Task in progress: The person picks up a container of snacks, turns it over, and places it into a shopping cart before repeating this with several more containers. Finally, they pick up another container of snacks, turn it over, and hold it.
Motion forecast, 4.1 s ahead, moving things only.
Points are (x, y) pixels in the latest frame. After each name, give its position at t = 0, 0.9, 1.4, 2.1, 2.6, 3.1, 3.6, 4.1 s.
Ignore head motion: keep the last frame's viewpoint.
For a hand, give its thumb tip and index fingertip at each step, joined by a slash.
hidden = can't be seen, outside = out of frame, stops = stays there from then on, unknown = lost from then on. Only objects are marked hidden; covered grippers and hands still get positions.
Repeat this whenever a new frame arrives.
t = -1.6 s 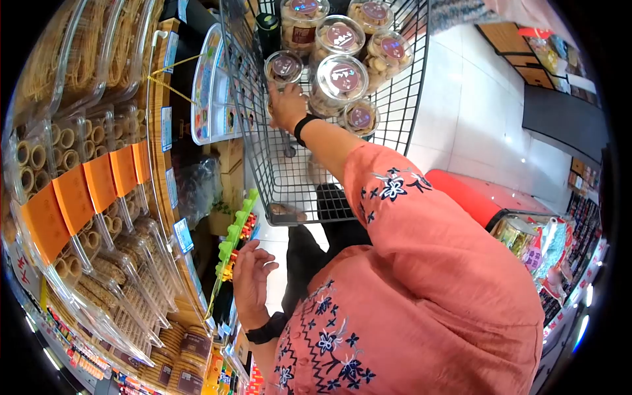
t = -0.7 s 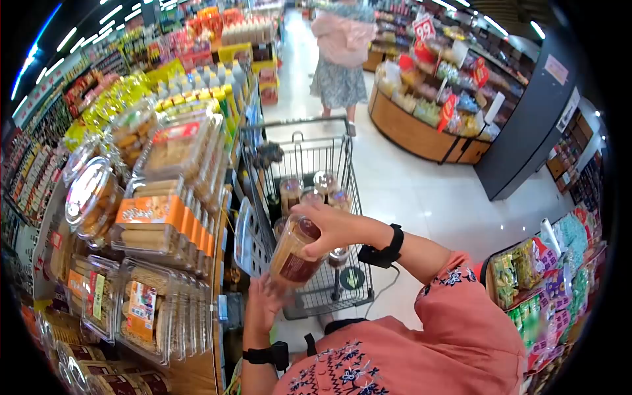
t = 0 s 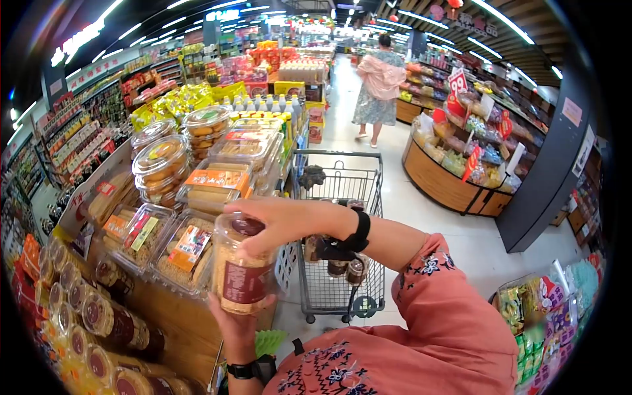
clear snack tub with maroon label: (244, 263) (170, 316) (162, 306) (152, 312) (148, 316) (150, 312) (147, 316) (152, 317)
left hand: (206, 290)/(234, 267) (160, 338)/(184, 309) (150, 330)/(173, 301) (140, 337)/(165, 308) (136, 347)/(149, 316) (149, 349)/(142, 322) (156, 353)/(131, 333) (140, 329)/(169, 308)
right hand: (245, 253)/(229, 213) (139, 268)/(142, 266) (133, 278)/(137, 260) (119, 285)/(126, 269) (121, 288)/(124, 270) (125, 292)/(125, 256) (133, 295)/(117, 262) (127, 325)/(106, 282)

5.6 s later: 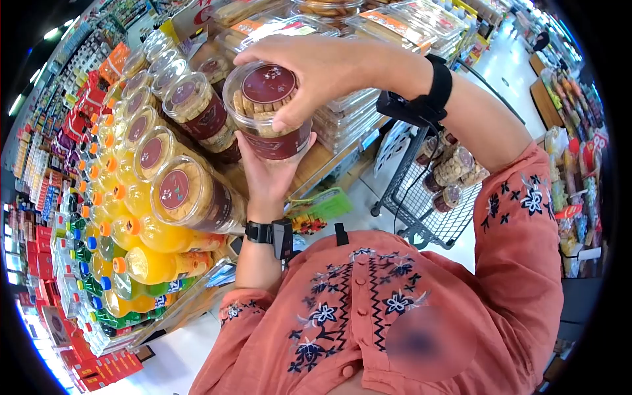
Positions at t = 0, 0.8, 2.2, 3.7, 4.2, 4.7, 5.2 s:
clear snack tub with maroon label: (270, 109) (269, 104) (254, 146) (244, 162) (241, 159) (237, 154) (238, 151)
left hand: (239, 126)/(277, 105) (236, 132)/(258, 108) (243, 173)/(272, 160) (239, 181)/(265, 170) (237, 176)/(259, 166) (235, 171)/(257, 163) (251, 172)/(271, 168)
right hand: (280, 126)/(246, 59) (269, 110)/(248, 55) (244, 153)/(225, 112) (255, 174)/(252, 127) (253, 171)/(250, 126) (251, 165)/(246, 122) (264, 167)/(260, 135)

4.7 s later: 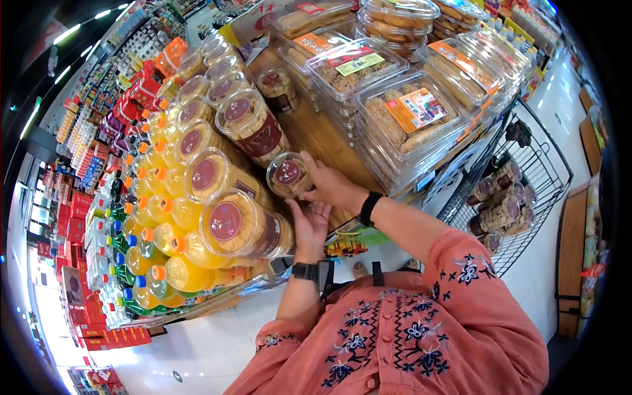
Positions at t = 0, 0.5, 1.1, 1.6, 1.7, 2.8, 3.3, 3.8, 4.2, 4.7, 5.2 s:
clear snack tub with maroon label: (491, 241) (491, 241) (491, 241) (491, 241) (491, 241) (485, 229) (478, 235) (489, 223) (506, 203) (499, 167) (472, 151)
left hand: (287, 198)/(310, 191) (303, 201)/(324, 198) (331, 218)/(334, 219) (397, 201)/(401, 208) (421, 196)/(423, 204) (443, 207)/(443, 216) (446, 204)/(445, 213) (455, 203)/(450, 211) (474, 177)/(480, 194) (457, 161)/(463, 160) (410, 152)/(430, 142)
right hand: (304, 196)/(305, 151) (317, 201)/(317, 166) (423, 229)/(420, 224) (448, 221)/(445, 220) (462, 221)/(459, 221) (473, 233)/(486, 229) (468, 238)/(483, 236) (486, 232)/(497, 224) (517, 207)/(517, 187) (510, 149)/(496, 134) (489, 115)/(464, 85)

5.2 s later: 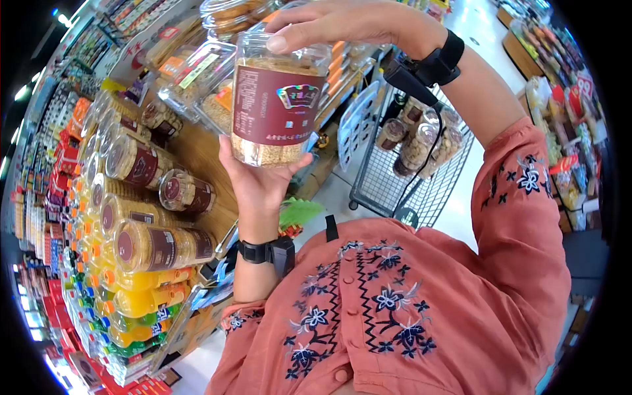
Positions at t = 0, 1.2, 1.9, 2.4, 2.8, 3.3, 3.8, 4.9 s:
clear snack tub with maroon label: (278, 101) (177, 144) (170, 171) (170, 176) (181, 181) (168, 182) (137, 185) (135, 191)
left hand: (221, 136)/(260, 109) (161, 185)/(200, 145) (164, 196)/(186, 161) (165, 200)/(180, 168) (176, 202)/(192, 172) (168, 208)/(185, 177) (186, 220)/(215, 205) (195, 223)/(220, 214)
right hand: (273, 44)/(275, 24) (115, 129)/(153, 96) (170, 198)/(114, 141) (177, 204)/(119, 156) (181, 206)/(136, 152) (152, 203)/(123, 154) (128, 199)/(103, 159) (131, 214)/(118, 150)

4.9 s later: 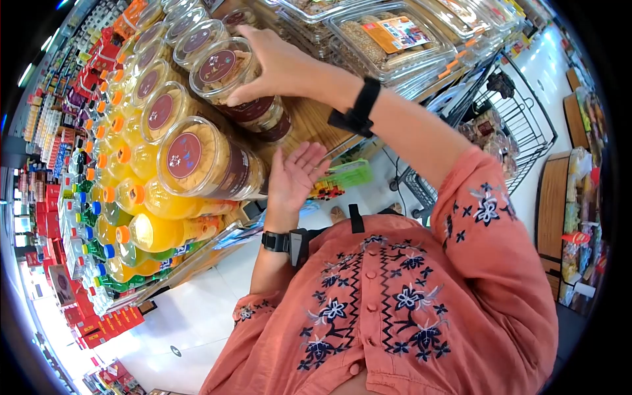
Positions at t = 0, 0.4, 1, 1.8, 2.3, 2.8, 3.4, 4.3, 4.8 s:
left hand: (278, 146)/(308, 144) (275, 139)/(262, 138) (277, 130)/(247, 133) (350, 146)/(351, 155) (418, 137)/(410, 145) (446, 142)/(435, 149) (440, 148)/(430, 157) unknown
right hand: (234, 102)/(241, 31) (282, 79)/(278, 80) (271, 85)/(258, 103) (349, 137)/(345, 144) (445, 151)/(437, 154) (474, 162)/(473, 164) (456, 136)/(465, 131) (437, 128)/(454, 125) (441, 139)/(455, 126)

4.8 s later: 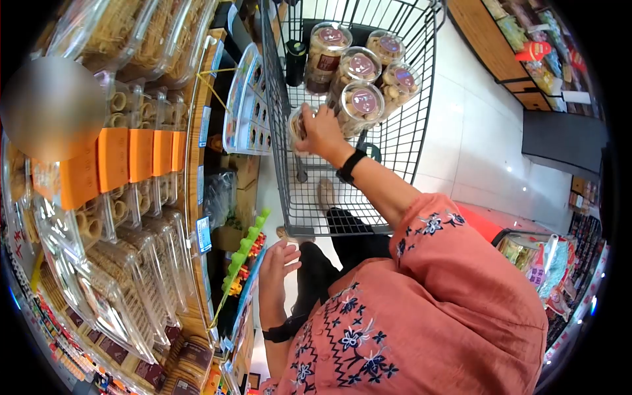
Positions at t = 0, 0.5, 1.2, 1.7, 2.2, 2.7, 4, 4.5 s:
clear snack tub with maroon label: (306, 125) (338, 200) (284, 303) (222, 379) outside outside outside outside
left hand: (276, 247)/(284, 242) (259, 231)/(280, 212) (207, 336)/(261, 282) (172, 360)/(212, 333) outside/(181, 368) outside outside outside
right hand: (300, 143)/(306, 104) (354, 210)/(361, 140) (302, 374)/(293, 206) outside unknown

